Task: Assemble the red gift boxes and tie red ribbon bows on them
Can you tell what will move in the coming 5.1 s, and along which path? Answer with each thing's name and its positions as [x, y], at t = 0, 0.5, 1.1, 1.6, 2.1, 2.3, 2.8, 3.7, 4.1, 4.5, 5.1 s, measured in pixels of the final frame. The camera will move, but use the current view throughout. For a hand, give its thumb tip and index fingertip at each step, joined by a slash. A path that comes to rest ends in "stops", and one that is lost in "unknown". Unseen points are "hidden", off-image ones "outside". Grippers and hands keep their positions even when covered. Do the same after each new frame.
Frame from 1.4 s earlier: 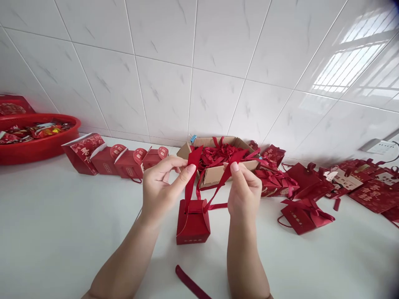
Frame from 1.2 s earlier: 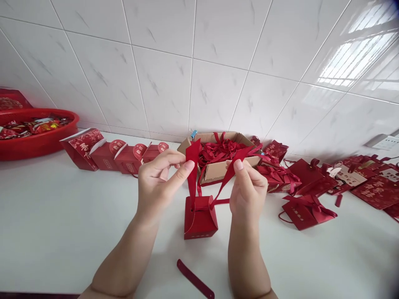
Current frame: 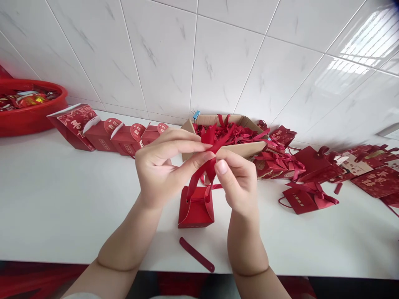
red gift box with gold lettering: [196, 208] [196, 208] [194, 208] [201, 191] [204, 192] [198, 205] [193, 212] [203, 174] stops
red satin ribbon: [211, 154] [216, 159] [219, 162] [214, 150] [217, 158] [217, 163] [210, 159] [205, 156] [202, 165] stops
left hand: [213, 156]/[214, 154] [206, 160]/[218, 165] [210, 171]/[214, 170] [210, 144]/[207, 162] [215, 149]/[212, 167] [221, 159]/[219, 176] [218, 155]/[210, 178] unknown
right hand: [215, 162]/[200, 171] [221, 150]/[204, 162] [229, 149]/[215, 162] [222, 156]/[214, 163] [229, 165]/[218, 174] [229, 172]/[220, 184] [228, 170]/[215, 181] [250, 150]/[249, 161] [249, 162]/[251, 170] [251, 167]/[253, 173] [250, 154]/[252, 151]

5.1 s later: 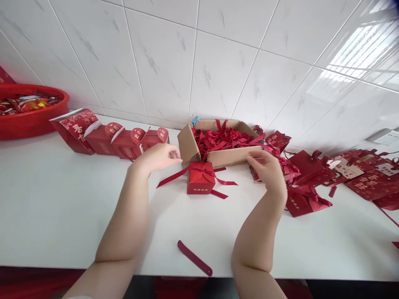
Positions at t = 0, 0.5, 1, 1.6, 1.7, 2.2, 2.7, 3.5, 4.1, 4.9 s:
left hand: [180, 162]/[175, 162] [199, 169]/[194, 170] [196, 172]/[191, 174] [196, 173]/[192, 173] [197, 174]/[193, 173] [206, 170]/[200, 166] [208, 160]/[204, 162] [194, 167]/[195, 168] [201, 156]/[196, 157] [197, 165]/[195, 162]
right hand: [246, 157]/[248, 154] [208, 174]/[215, 174] [211, 175]/[217, 177] [215, 182]/[219, 185] [216, 179]/[215, 181] [206, 166]/[201, 165] [202, 169]/[203, 171] [200, 167]/[199, 169] [197, 166]/[201, 173] [200, 165]/[203, 162]

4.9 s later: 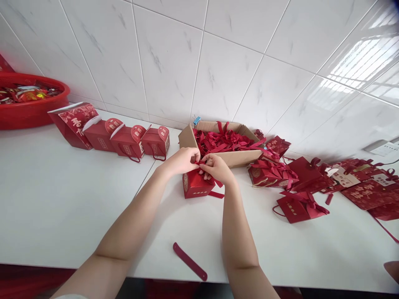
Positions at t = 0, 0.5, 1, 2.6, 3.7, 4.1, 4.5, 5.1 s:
red gift box with gold lettering: [198, 184] [198, 184] [198, 184] [200, 193] [186, 200] [186, 201] [188, 201] [190, 209]
red satin ribbon: [199, 164] [200, 166] [201, 164] [207, 177] [195, 181] [195, 184] [195, 185] [196, 193]
left hand: [198, 166]/[196, 163] [200, 170]/[199, 163] [198, 169]/[200, 162] [204, 180]/[204, 182] [191, 183]/[194, 173] [190, 183]/[194, 176] [189, 182]/[193, 179] [198, 190]/[199, 190]
right hand: [201, 166]/[203, 163] [202, 166]/[202, 170] [201, 165]/[207, 173] [207, 179]/[203, 177] [194, 191]/[192, 185] [201, 189]/[200, 179] [211, 187]/[206, 185] [202, 189]/[201, 185]

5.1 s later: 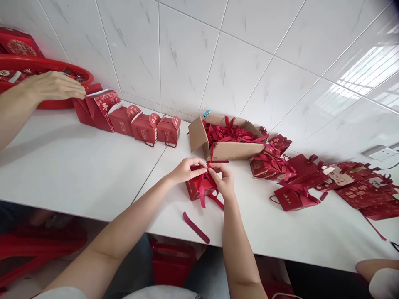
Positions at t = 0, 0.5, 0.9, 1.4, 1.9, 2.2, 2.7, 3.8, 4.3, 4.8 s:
left hand: [207, 170]/[207, 171] [202, 162]/[201, 162] [203, 163]/[201, 164] [203, 165]/[201, 167] [203, 164]/[197, 167] [203, 163]/[198, 166] [201, 167]/[200, 166] [199, 163]/[200, 165] [197, 161]/[198, 164] [196, 165]/[205, 162]
right hand: [210, 169]/[209, 167] [216, 170]/[206, 171] [214, 169]/[207, 166] [212, 172]/[204, 170] [213, 172]/[204, 169] [212, 174]/[203, 169] [212, 173]/[205, 170] [212, 173]/[205, 170] [213, 173]/[209, 166] [213, 173]/[214, 175]

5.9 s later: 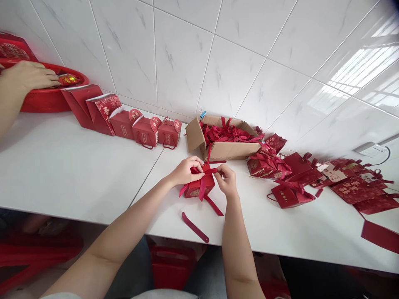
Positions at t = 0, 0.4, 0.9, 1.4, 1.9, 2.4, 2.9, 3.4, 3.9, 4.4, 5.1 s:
red gift box with gold lettering: [199, 184] [199, 184] [199, 185] [199, 185] [199, 183] [198, 184] [198, 185] [198, 186] [199, 184] [205, 180] [248, 169]
red satin ribbon: [205, 172] [205, 172] [206, 172] [206, 173] [202, 172] [200, 170] [200, 170] [200, 171] [202, 173] [206, 169] [252, 162]
left hand: [204, 174]/[201, 175] [204, 174]/[201, 176] [204, 173]/[200, 175] [204, 175]/[200, 177] [192, 168]/[199, 163] [194, 167]/[198, 166] [197, 165]/[197, 168] [196, 166]/[194, 169] [197, 167]/[196, 168] [188, 158]/[193, 157] [185, 160]/[183, 155]
right hand: [215, 172]/[216, 176] [216, 171]/[215, 175] [212, 174]/[213, 176] [210, 169]/[218, 178] [214, 164]/[215, 171] [204, 174]/[204, 171] [203, 173]/[204, 177] [204, 174]/[206, 179] [210, 177]/[208, 163] [214, 183]/[219, 157] [245, 166]/[262, 171]

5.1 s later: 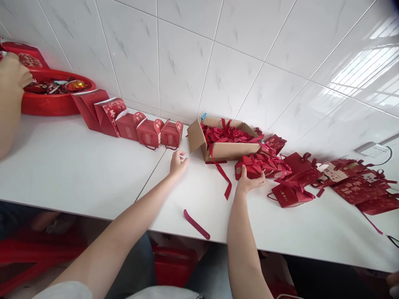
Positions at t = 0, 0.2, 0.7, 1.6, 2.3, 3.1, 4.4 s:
red gift box with rounded flaps and cord handle: [171, 135] [171, 135] [171, 135] [181, 160] [178, 165] [181, 186] [180, 184]
red satin ribbon: [223, 174] [223, 174] [223, 174] [213, 168] [222, 218] [281, 279] [297, 276]
left hand: [187, 160]/[185, 155] [186, 160]/[185, 155] [181, 153]/[173, 144] [178, 190]/[173, 193] [176, 194]/[177, 193] [173, 201]/[178, 188] unknown
right hand: [245, 166]/[262, 170] [241, 165]/[251, 163] [207, 172]/[208, 167] [209, 170]/[206, 170] [265, 262]/[258, 260] outside/[366, 295] [357, 284]/[345, 279]

